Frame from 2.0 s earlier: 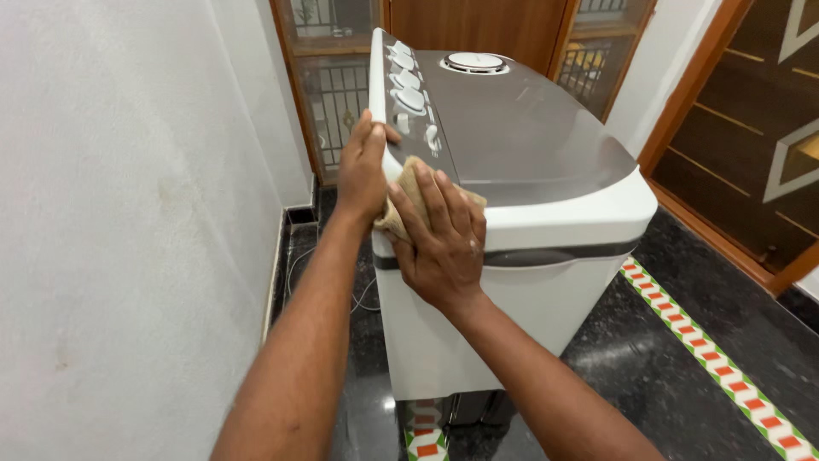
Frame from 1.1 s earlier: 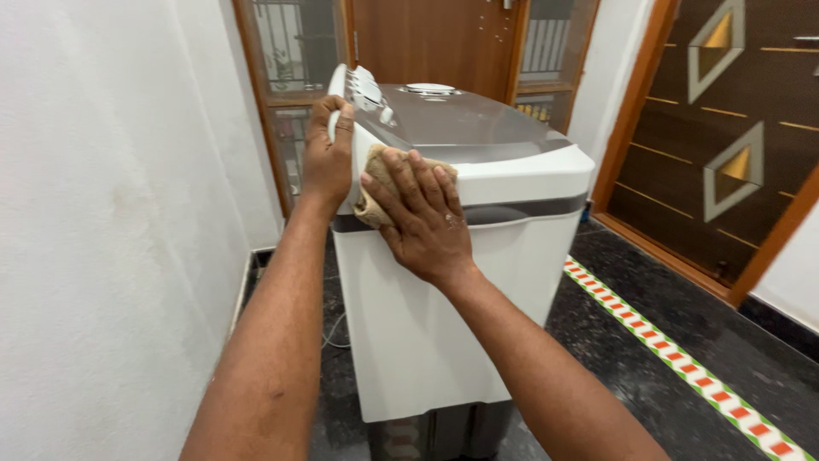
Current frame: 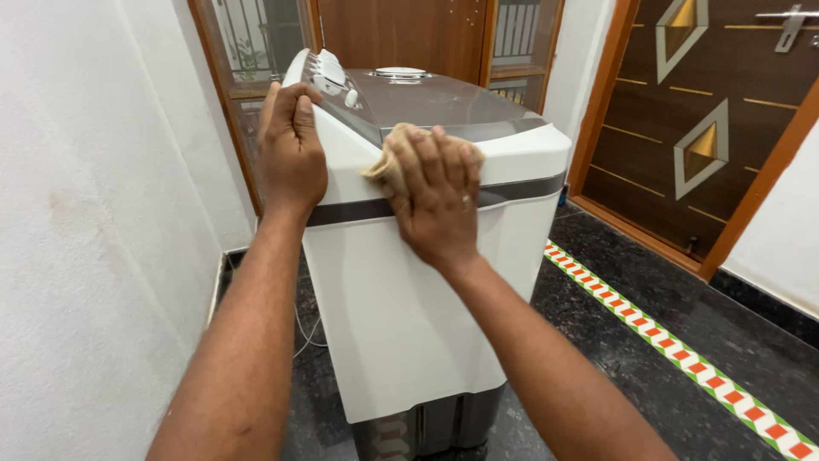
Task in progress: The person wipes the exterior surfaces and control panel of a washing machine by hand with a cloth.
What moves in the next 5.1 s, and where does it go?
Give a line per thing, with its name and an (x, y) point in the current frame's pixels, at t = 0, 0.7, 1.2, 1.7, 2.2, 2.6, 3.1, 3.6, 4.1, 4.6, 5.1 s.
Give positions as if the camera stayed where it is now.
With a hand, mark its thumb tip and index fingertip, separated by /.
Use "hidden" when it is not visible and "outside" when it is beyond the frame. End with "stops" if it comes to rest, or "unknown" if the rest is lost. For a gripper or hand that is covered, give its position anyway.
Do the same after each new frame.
beige cleaning cloth: (422, 156) (453, 191) (526, 199) (540, 174) (540, 227) (566, 167) (512, 225) (489, 247) (440, 257) (418, 263) (460, 277)
left hand: (302, 99)/(317, 98) (357, 123)/(355, 122) (430, 155)/(394, 136) (432, 157)/(393, 140) (424, 155)/(389, 137) (428, 151)/(390, 135) (427, 150)/(386, 135) (426, 153)/(388, 133) (421, 154)/(385, 133) (420, 157)/(385, 136) (409, 185)/(401, 151)
right hand: (387, 185)/(396, 140) (430, 224)/(432, 181) (520, 217)/(518, 189) (518, 200)/(567, 164) (512, 250)/(553, 218) (545, 185)/(588, 152) (494, 251)/(513, 212) (470, 271)/(475, 232) (440, 280)/(425, 247) (413, 293)/(406, 254) (456, 275)/(457, 252)

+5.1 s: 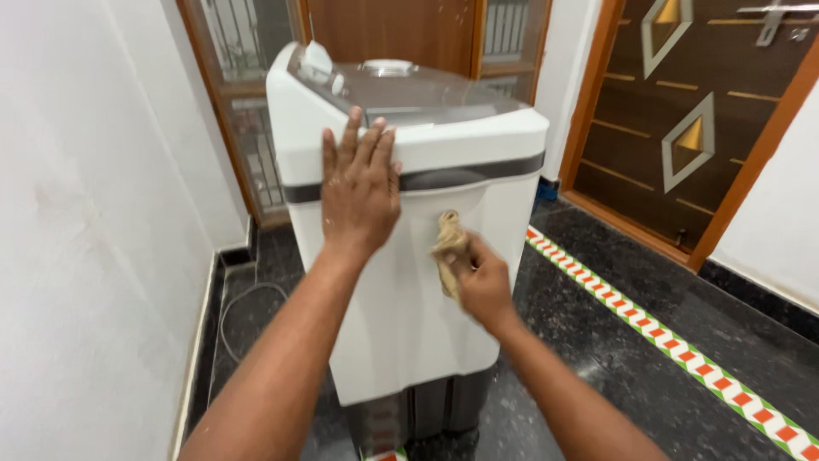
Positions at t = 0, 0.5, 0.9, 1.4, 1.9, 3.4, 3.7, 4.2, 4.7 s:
beige cleaning cloth: (450, 254) (349, 251) (396, 249) (352, 185) (320, 199) (308, 152) (343, 216) (298, 144) (334, 212)
left hand: (399, 161)/(389, 126) (358, 253)/(338, 246) (420, 274)/(410, 255) (371, 214)/(369, 181) (347, 192)/(333, 196) (348, 163)/(325, 123) (373, 229)/(371, 193) (339, 155)/(315, 111) (367, 221)/(359, 185)
right hand: (447, 251)/(447, 229) (459, 186)/(468, 162) (416, 115)/(431, 92) stops

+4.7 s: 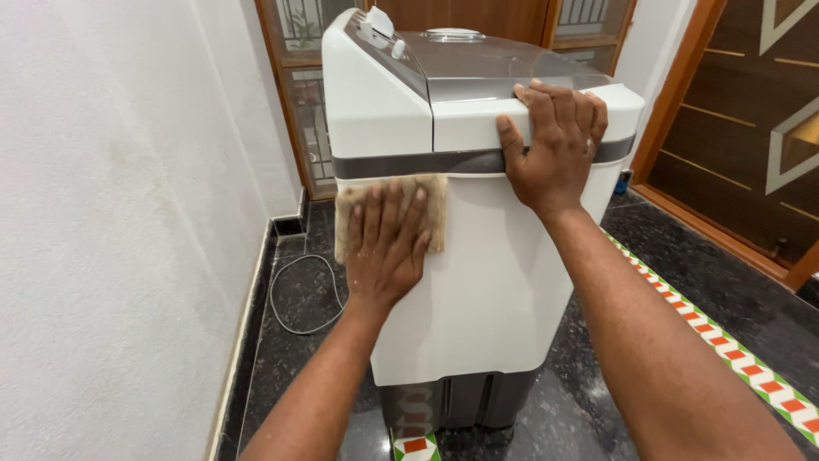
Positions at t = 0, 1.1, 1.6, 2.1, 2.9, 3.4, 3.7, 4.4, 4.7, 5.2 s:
beige cleaning cloth: (390, 216) (380, 210) (386, 231) (396, 272) (403, 295) (392, 268) (392, 312) (409, 253) (409, 267) (448, 338)
left hand: (424, 229)/(421, 189) (418, 223)/(404, 183) (424, 241)/(411, 202) (429, 280)/(423, 247) (433, 302)/(425, 273) (428, 279)/(412, 247) (422, 322)/(413, 294) (454, 275)/(434, 231) (436, 289)/(422, 251) (407, 297)/(453, 284)
right hand: (498, 116)/(519, 91) (499, 120)/(519, 96) (503, 122)/(522, 100) (511, 133)/(527, 103) (515, 134)/(528, 108) (513, 130)/(527, 106) (511, 131)/(523, 104) (500, 129)/(517, 104) (499, 128)/(520, 95) (466, 329)/(468, 300)

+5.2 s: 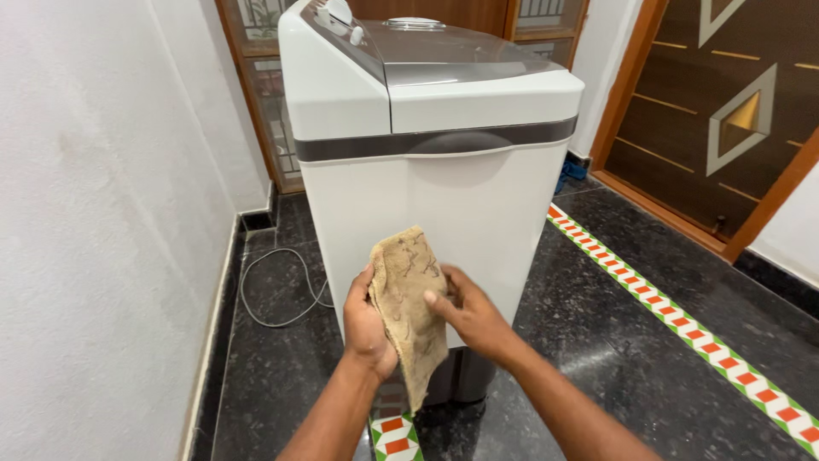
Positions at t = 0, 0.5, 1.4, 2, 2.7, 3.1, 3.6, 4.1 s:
beige cleaning cloth: (408, 305) (431, 315) (433, 318) (454, 314) (562, 133) (484, 126) (506, 123) (523, 188)
left hand: (368, 268)/(412, 255) (394, 277)/(398, 276) (415, 281)/(424, 294) (429, 285)/(431, 282) (385, 61)/(358, 40) (366, 73)/(349, 58) (375, 66)/(351, 59) (416, 107)/(352, 49)
right hand: (424, 296)/(428, 271) (446, 308)/(448, 307) (458, 293)/(464, 272) (459, 301)/(454, 293) (499, 153)/(553, 110) (420, 177)/(447, 121) (450, 163)/(479, 109) (463, 228)/(500, 179)

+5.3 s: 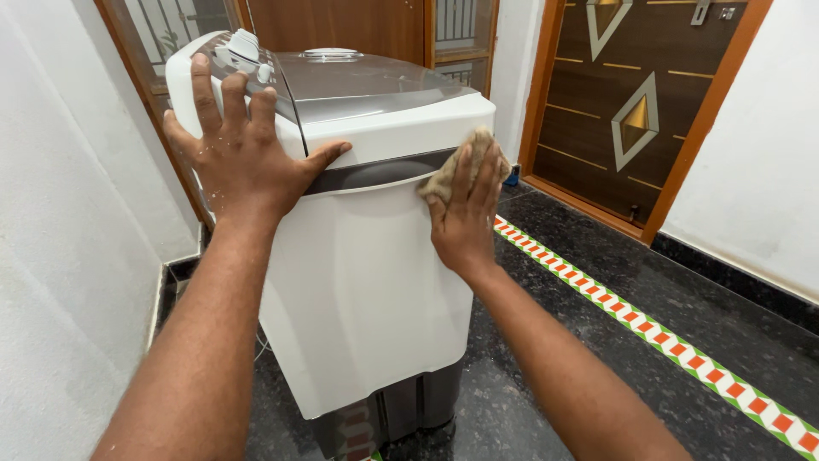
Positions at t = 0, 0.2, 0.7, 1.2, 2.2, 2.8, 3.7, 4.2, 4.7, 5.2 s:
beige cleaning cloth: (466, 169) (461, 193) (456, 197) (457, 196) (457, 200) (453, 200) (453, 214) (452, 214) (452, 215) (453, 183)
left hand: (343, 155)/(267, 96) (341, 158)/(264, 98) (337, 156)/(261, 97) (337, 156)/(263, 97) (334, 154)/(262, 94) (333, 153)/(258, 93) (330, 154)/(253, 91) stops
right hand: (429, 195)/(469, 149) (423, 219)/(458, 175) (422, 227)/(452, 182) (422, 225)/(454, 182) (421, 228)/(453, 187) (421, 224)/(455, 181) (420, 239)/(451, 199) (419, 240)/(452, 201) (418, 241)/(451, 203) (418, 210)/(454, 167)

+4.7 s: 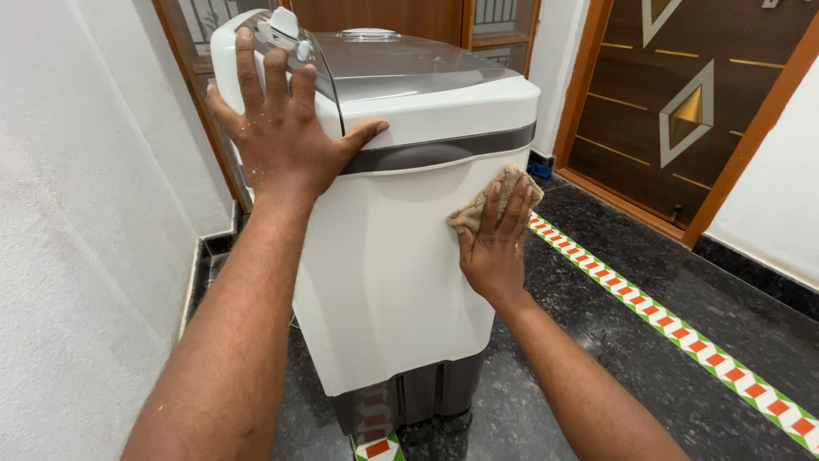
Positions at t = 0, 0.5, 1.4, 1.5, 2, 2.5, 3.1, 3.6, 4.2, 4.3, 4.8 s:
beige cleaning cloth: (496, 200) (502, 167) (406, 228) (407, 227) (406, 228) (405, 231) (406, 231) (408, 232) (440, 208) (439, 208) (442, 230)
right hand: (458, 225)/(497, 187) (462, 193)/(505, 150) (381, 269)/(371, 223) (384, 271)/(372, 225) (381, 273)/(369, 227) (381, 274)/(369, 229) (382, 274)/(372, 230) (383, 275)/(373, 230) (400, 243)/(415, 189) (400, 241)/(419, 189) (408, 266)/(422, 214)

